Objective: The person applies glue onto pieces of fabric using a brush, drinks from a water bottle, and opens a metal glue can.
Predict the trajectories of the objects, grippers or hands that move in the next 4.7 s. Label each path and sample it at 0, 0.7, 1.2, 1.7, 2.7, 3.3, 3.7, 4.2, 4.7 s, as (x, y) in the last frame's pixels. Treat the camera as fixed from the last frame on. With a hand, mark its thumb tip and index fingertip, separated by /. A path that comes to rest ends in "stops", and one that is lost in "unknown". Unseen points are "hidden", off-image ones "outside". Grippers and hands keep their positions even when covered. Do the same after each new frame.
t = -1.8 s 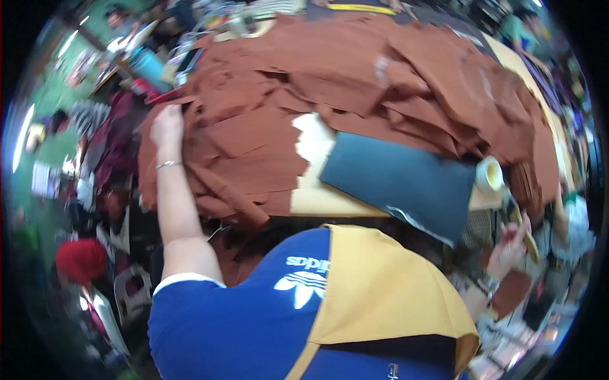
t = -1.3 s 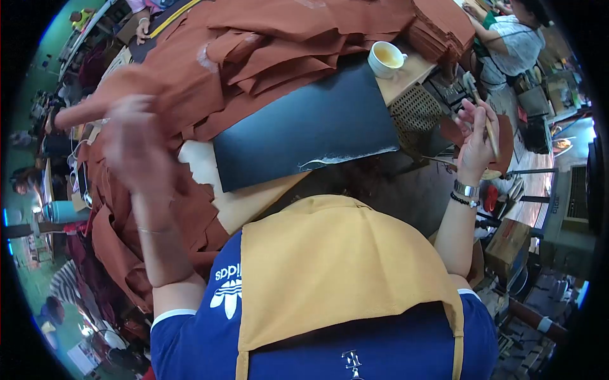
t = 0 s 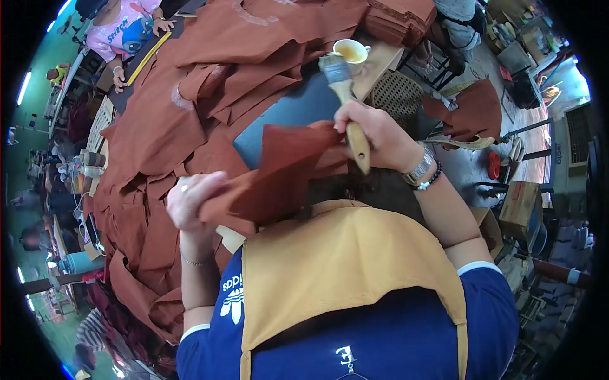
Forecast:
wooden-handled glue brush: (348, 109) (291, 163) (417, 96) (425, 133) (394, 160) (412, 150) (410, 148) (381, 154) (381, 148)
rust-brown fabric piece: (276, 176) (142, 272) (334, 140) (304, 140) (314, 143) (312, 145) (319, 141) (319, 138) (297, 144)
right hand: (335, 153)/(344, 126) (265, 253)/(279, 194) (398, 105)/(409, 100) (430, 129)/(419, 124) (390, 167)/(391, 158) (411, 153)/(411, 147) (404, 151)/(405, 146) (376, 159)/(376, 152) (376, 153)/(377, 147)

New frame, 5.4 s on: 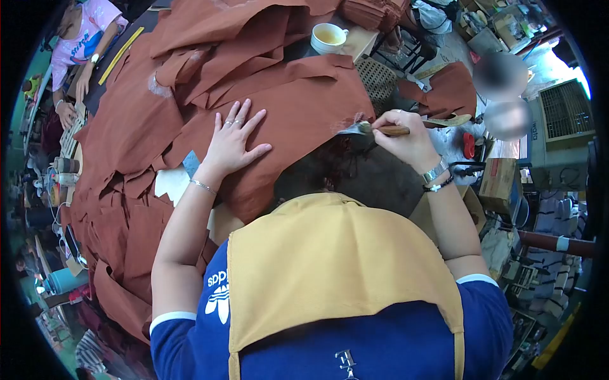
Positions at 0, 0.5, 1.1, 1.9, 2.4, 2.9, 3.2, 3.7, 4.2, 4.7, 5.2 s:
wooden-handled glue brush: (383, 129) (339, 142) (344, 149) (307, 153) (287, 161) (329, 121) (364, 143) (352, 132) (446, 132) (456, 134) (429, 80)
rust-brown fabric piece: (280, 123) (280, 121) (276, 122) (285, 117) (286, 119) (287, 113) (289, 114) (287, 112) (301, 101) outside (164, 81)
right hand: (374, 132)/(374, 125) (335, 148)/(335, 141) (338, 154)/(338, 146) (303, 160)/(301, 153) (285, 170)/(282, 163) (322, 127)/(322, 119) (362, 148)/(361, 143) (348, 138)/(347, 130) (437, 132)/(438, 129) (449, 132)/(451, 126) (425, 79)/(423, 74)

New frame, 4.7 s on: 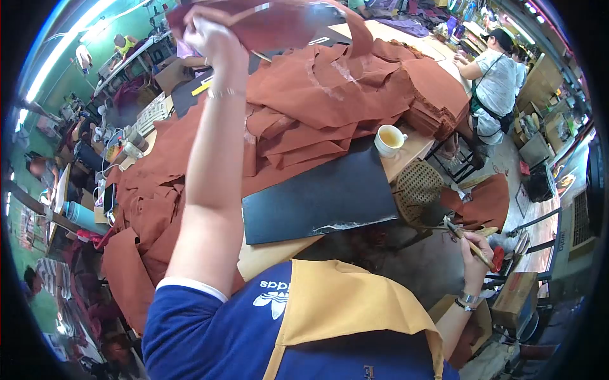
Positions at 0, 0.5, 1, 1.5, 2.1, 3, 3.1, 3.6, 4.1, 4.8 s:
wooden-handled glue brush: (468, 243) (458, 193) (452, 170) (448, 185) (442, 186) (402, 168) (398, 170) (390, 193) (407, 184) (551, 259)
rust-brown fabric piece: (271, 24) (252, 125) stops
rust-brown fabric piece: (127, 275) (127, 275) (127, 275) (138, 240) (278, 145) (357, 195) (358, 194) (330, 191) (350, 183) (484, 233)
left hand: (197, 15)/(205, 9) (287, 148)/(283, 148) (144, 265)/(125, 264) (120, 225)/(120, 231) (293, 170)/(279, 145) (351, 211)/(343, 198) (357, 235)/(342, 205) (284, 166)/(300, 162) (319, 191)/(304, 170) (417, 266)/(408, 252)
right hand: (463, 240)/(466, 236) (454, 192)/(455, 187) (444, 168)/(441, 165) (436, 183)/(439, 180) (426, 185)/(433, 178) (366, 194)/(388, 180) (372, 185)/(388, 175) (356, 228)/(380, 202) (387, 186)/(398, 188) (561, 221)/(569, 225)

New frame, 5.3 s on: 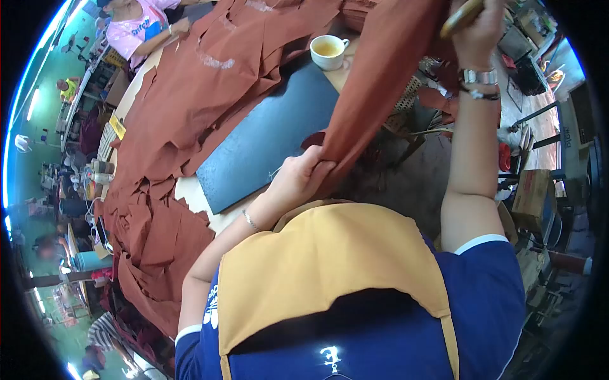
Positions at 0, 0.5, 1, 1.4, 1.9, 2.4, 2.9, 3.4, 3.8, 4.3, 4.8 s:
wooden-handled glue brush: (464, 15) (308, 41) (368, 89) (396, 77) (347, 25) (349, 25) (392, 74) (378, 134) (393, 126) (379, 117) (376, 128)
rust-brown fabric piece: (381, 81) (294, 137) (283, 142) (296, 127) (291, 132) (287, 136) (284, 140) (285, 140) (287, 141) (288, 141) (300, 137)
left hand: (329, 165)/(326, 158) (221, 191)/(223, 185) (266, 169)/(250, 142) (287, 154)/(270, 124) unknown
right hand: outside/(476, 0) (302, 45)/(296, 45) (347, 104)/(359, 90) (376, 82)/(389, 79) (337, 33)/(341, 29) (345, 19)/(349, 25) (394, 71)/(387, 68) (378, 138)/(379, 133) (387, 129)/(389, 127) (373, 121)/(374, 116) (375, 132)/(377, 128)

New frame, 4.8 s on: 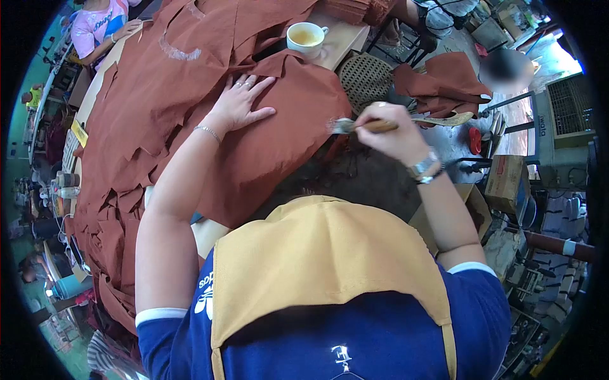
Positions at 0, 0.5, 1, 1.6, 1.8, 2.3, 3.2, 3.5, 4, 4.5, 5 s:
wooden-handled glue brush: (364, 126) (360, 126) (379, 125) (341, 141) (329, 142) (296, 161) (356, 17) (317, 23) (374, 10) (314, 150) (294, 164)
rust-brown fabric piece: (276, 133) (269, 119) (272, 116) (268, 116) (270, 115) (272, 116) (289, 112) (281, 110) (281, 117) (277, 106) (274, 114)
left hand: (272, 112)/(270, 77) (268, 155)/(251, 119) (269, 138)/(258, 100) (263, 147)/(248, 113) (265, 141)/(252, 107) (268, 138)/(255, 103) (279, 155)/(270, 114) (276, 156)/(267, 118) (274, 147)/(267, 112) (274, 133)/(269, 100) (274, 130)/(268, 98)
right hand: (362, 130)/(365, 126) (358, 132)/(359, 126) (375, 127)/(377, 123) (339, 145)/(341, 139) (326, 145)/(329, 138) (301, 164)/(301, 157) (342, 16)/(346, 14) (308, 32)/(312, 28) (379, 13)/(380, 8) (315, 152)/(315, 145) (303, 165)/(303, 158)

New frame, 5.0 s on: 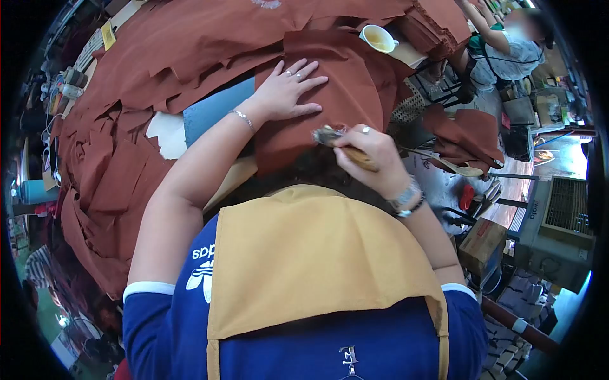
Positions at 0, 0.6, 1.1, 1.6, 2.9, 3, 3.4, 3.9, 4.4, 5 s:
wooden-handled glue brush: (344, 148) (338, 152) (329, 163) (489, 106) (378, 41) stops
rust-brown fabric piece: (324, 95) (318, 98) (323, 97) (352, 87) (136, 61) stops
teal water bottle: (36, 190) (36, 190) (36, 190) (36, 190) (36, 190) (35, 192) (37, 193) (22, 202) (26, 173) (131, 231)
left hand: (317, 110)/(324, 78) (322, 105)/(333, 77) (318, 89)/(303, 56) (313, 50)/(308, 58) (38, 187)/(37, 214) (37, 183)/(36, 212) (38, 175)/(34, 197) unknown
right hand: (345, 153)/(348, 147) (333, 158)/(331, 151) (327, 170)/(325, 164) (501, 116)/(499, 109) (311, 62)/(300, 47) (309, 61)/(298, 48) (318, 71)/(311, 63) (309, 77)/(300, 69) unknown

